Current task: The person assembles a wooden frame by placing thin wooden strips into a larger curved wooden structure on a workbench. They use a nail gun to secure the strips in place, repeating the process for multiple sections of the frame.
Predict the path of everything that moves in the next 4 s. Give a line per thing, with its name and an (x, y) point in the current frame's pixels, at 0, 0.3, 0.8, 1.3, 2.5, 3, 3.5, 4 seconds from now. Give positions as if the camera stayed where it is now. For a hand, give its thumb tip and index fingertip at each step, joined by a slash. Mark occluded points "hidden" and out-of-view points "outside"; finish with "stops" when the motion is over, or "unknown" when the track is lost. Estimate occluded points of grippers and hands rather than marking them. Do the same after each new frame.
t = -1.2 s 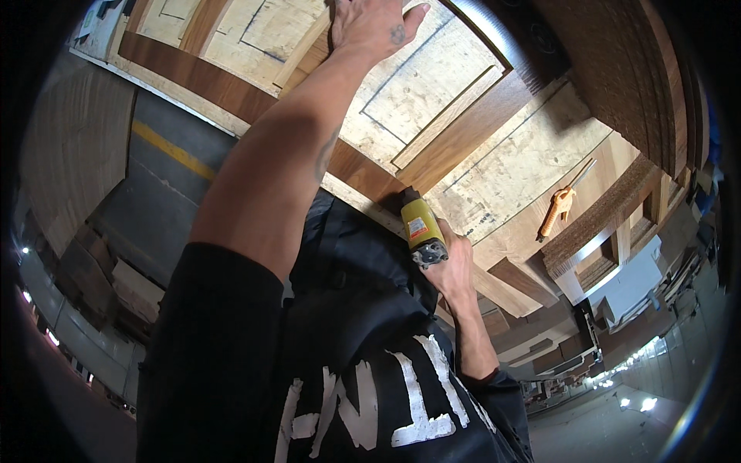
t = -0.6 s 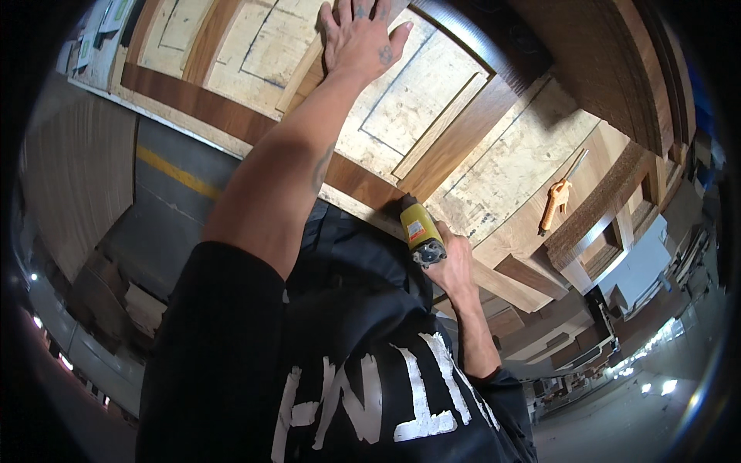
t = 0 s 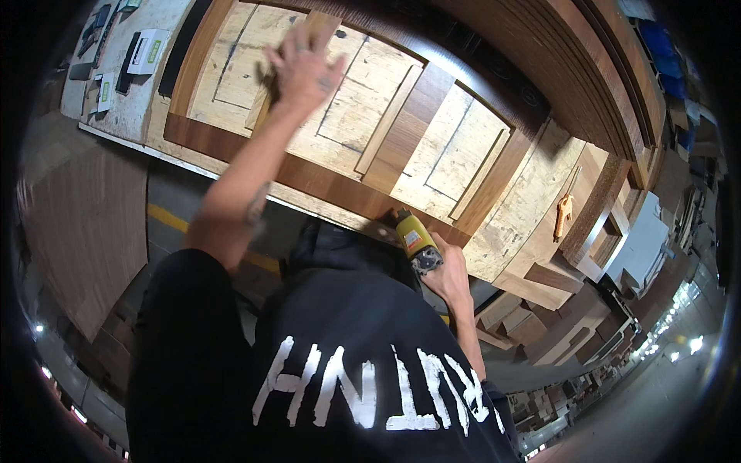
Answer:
yellow pneumatic nail gun: (417, 240) (402, 223) (402, 225) (407, 223) (394, 219) (421, 212) (491, 108) (484, 102)
left hand: (353, 61)/(329, 33) (322, 57)/(289, 24) (324, 60)/(291, 26) (325, 59)/(291, 26) (318, 62)/(287, 29) (325, 59)/(292, 27) (316, 66)/(287, 31) (317, 67)/(285, 34)
right hand: (419, 260)/(425, 239) (400, 245)/(410, 223) (400, 243)/(410, 224) (403, 243)/(412, 222) (394, 241)/(402, 214) (418, 232)/(426, 210) (479, 121)/(487, 120) (474, 114)/(481, 113)

